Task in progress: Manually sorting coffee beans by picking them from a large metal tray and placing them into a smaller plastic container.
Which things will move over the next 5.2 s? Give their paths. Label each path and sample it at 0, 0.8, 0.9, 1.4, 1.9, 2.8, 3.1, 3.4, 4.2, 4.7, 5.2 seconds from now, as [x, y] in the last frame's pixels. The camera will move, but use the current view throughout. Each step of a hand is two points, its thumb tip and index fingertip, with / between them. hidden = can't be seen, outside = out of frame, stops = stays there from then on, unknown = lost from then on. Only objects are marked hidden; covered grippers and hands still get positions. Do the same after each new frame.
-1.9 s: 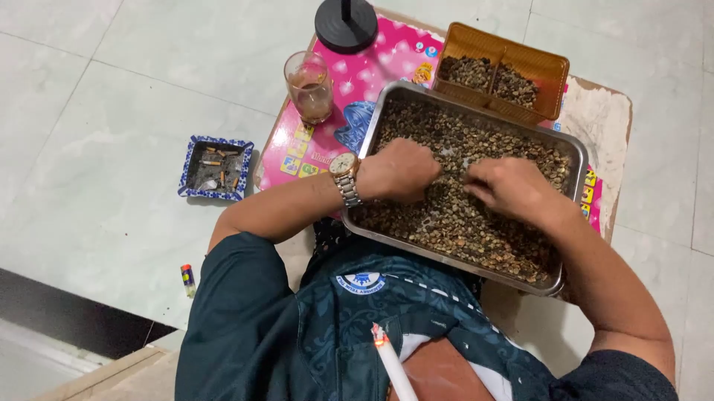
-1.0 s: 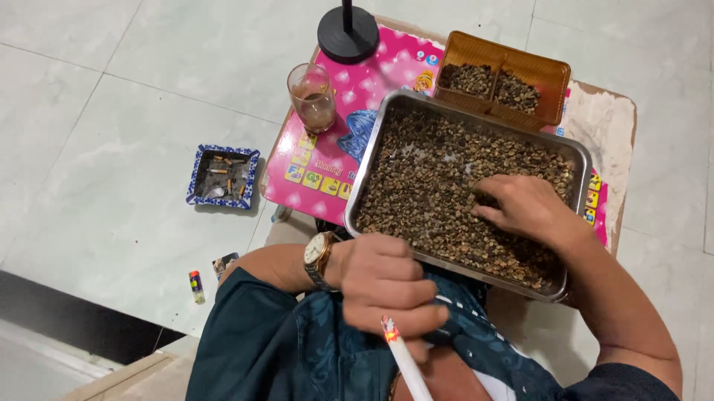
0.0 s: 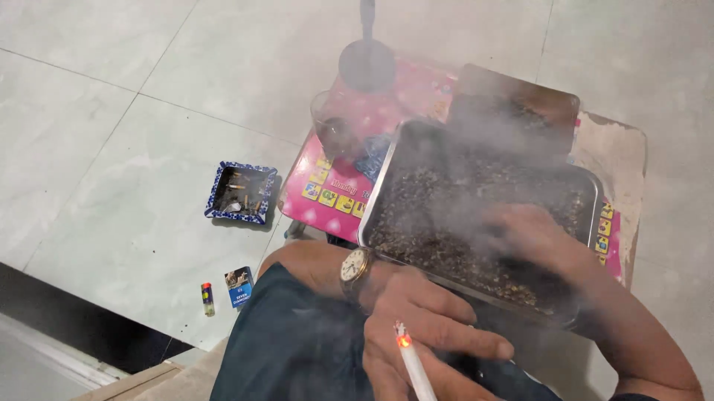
lit cigarette: [416, 368] [127, 213] [129, 165] [248, 214] [254, 217] hidden hidden hidden hidden hidden hidden
drinking glass of coffee: [336, 126] [336, 126] [336, 126] [336, 126] [336, 126] [336, 126] [336, 126] [328, 119] [372, 196] [470, 314] [464, 317]
left hand: [436, 373]/[434, 388] [187, 220]/[167, 204] [160, 201]/[163, 165] [258, 219]/[255, 216] [262, 223]/[259, 219] [253, 143]/[230, 125] [325, 137]/[278, 95] [341, 142]/[303, 92] [409, 183]/[370, 140] [507, 343]/[511, 315] [485, 290]/[463, 294]
right hand: [494, 249]/[480, 231] [477, 245]/[473, 213] [475, 241]/[473, 209] [477, 235]/[473, 209] [477, 239]/[476, 210] [481, 219]/[482, 209] [478, 232]/[481, 208] [479, 213]/[486, 200] [473, 222]/[482, 207] [476, 229]/[476, 222] [471, 235]/[474, 222]

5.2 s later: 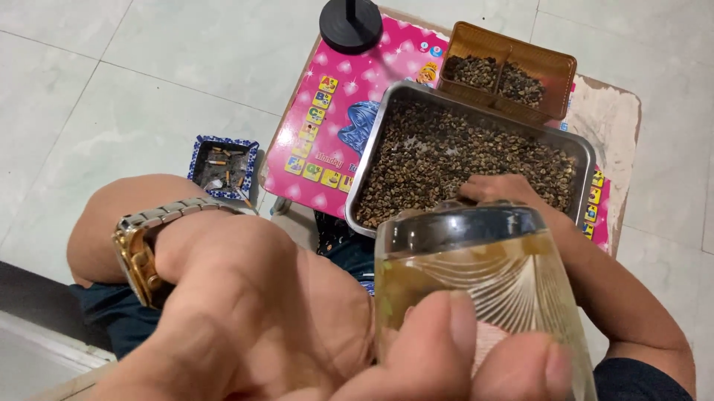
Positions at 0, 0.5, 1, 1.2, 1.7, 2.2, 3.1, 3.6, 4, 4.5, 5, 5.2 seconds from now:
drinking glass of coffee: [480, 306] [455, 287] [309, 65] stops
left hand: [497, 274]/[475, 280] [450, 262]/[457, 227] [333, 74]/[297, 43] [331, 83]/[297, 45] [326, 93]/[271, 54] [439, 164]/[448, 143] [453, 155]/[451, 146] [460, 156]/[456, 153] [463, 132]/[467, 141] [455, 154]/[451, 155] [452, 168]/[448, 168] [458, 160]/[450, 159]
right hand: [464, 214]/[467, 201] [475, 207]/[473, 200] [458, 180]/[470, 133] [442, 202]/[442, 151] [452, 219]/[454, 162] [475, 159]/[479, 158] [484, 159]/[480, 150] [478, 166]/[480, 157] [483, 156]/[486, 156] [496, 157]/[486, 154] [477, 178]/[478, 172] [479, 165]/[480, 165]

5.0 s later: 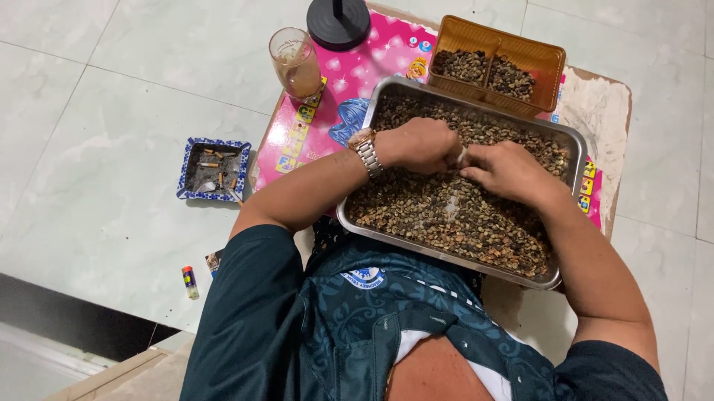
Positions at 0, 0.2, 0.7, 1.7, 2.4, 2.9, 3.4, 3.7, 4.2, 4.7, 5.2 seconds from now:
left hand: [443, 164]/[440, 164] [450, 156]/[441, 155] [443, 154]/[440, 142] [468, 74]/[453, 86] [458, 113]/[454, 120] [431, 165]/[418, 130] [435, 188]/[453, 177] [427, 161]/[438, 137] [435, 162]/[442, 154] [458, 146]/[460, 148] [447, 162]/[428, 157]
right hand: [469, 174]/[469, 168] [470, 161]/[471, 161] [481, 143]/[484, 143] [470, 164]/[473, 158] [480, 160]/[470, 153] [483, 160]/[491, 134] [472, 206]/[464, 176] [483, 184]/[490, 141] [471, 175]/[469, 158] [472, 152]/[465, 149] [467, 158]/[464, 153]

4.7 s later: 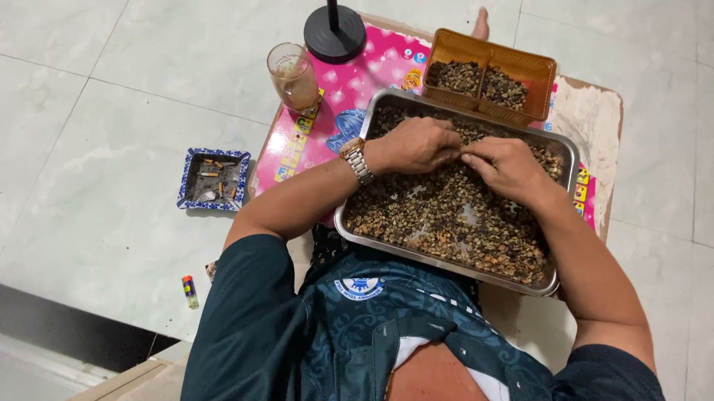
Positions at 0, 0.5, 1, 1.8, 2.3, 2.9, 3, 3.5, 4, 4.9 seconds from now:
left hand: [455, 150]/[457, 153] [445, 167]/[426, 162] [442, 135]/[449, 136] [440, 136]/[451, 139] [437, 127]/[456, 131] [444, 115]/[466, 121] [456, 105]/[470, 113] [496, 102]/[496, 101] [445, 158]/[448, 153] [440, 152]/[437, 149]
right hand: [469, 156]/[462, 153] [464, 162]/[461, 158] [468, 160]/[465, 151] [461, 171]/[463, 156] [461, 171]/[463, 155] [464, 173]/[468, 155] [466, 173]/[469, 155] [469, 173]/[466, 156] [472, 156]/[472, 154] [476, 152]/[468, 144]

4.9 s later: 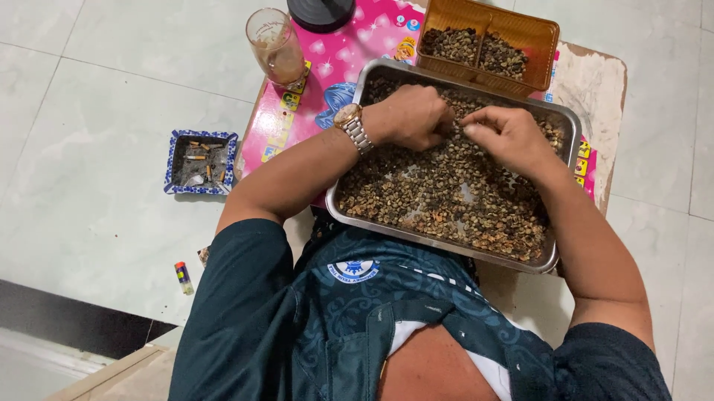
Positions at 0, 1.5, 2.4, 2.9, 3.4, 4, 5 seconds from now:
left hand: [437, 136]/[433, 132] [445, 130]/[441, 128] [440, 138]/[437, 136] [439, 138]/[435, 132] [447, 105]/[438, 112] [443, 134]/[440, 132] [456, 117]/[449, 122]
right hand: [474, 135]/[466, 126] [479, 131]/[468, 124] [467, 150]/[468, 142] [469, 142]/[471, 137] [480, 126]/[474, 132] [462, 150]/[462, 147] [469, 139]/[475, 150]

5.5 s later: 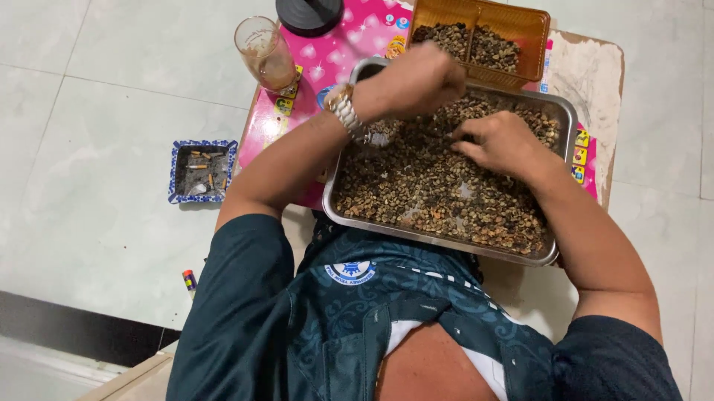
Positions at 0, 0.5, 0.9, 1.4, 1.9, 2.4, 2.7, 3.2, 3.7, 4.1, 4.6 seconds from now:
left hand: [452, 81]/[445, 96] [461, 61]/[460, 69] [432, 130]/[438, 115] [430, 129]/[441, 114] [431, 133]/[437, 114] [432, 150]/[440, 107] [427, 131]/[439, 123] [446, 106]/[444, 102] [450, 94]/[441, 103] [441, 90]/[447, 98] [458, 19]/[455, 16]
right hand: [461, 148]/[459, 139] [460, 141]/[458, 138] [461, 142]/[463, 137] [458, 146]/[464, 142] [521, 20]/[516, 21] [468, 161]/[462, 102] [462, 148]/[460, 123] [464, 120]/[459, 110] [462, 138]/[466, 131] [467, 128]/[467, 122] [466, 130]/[463, 126]

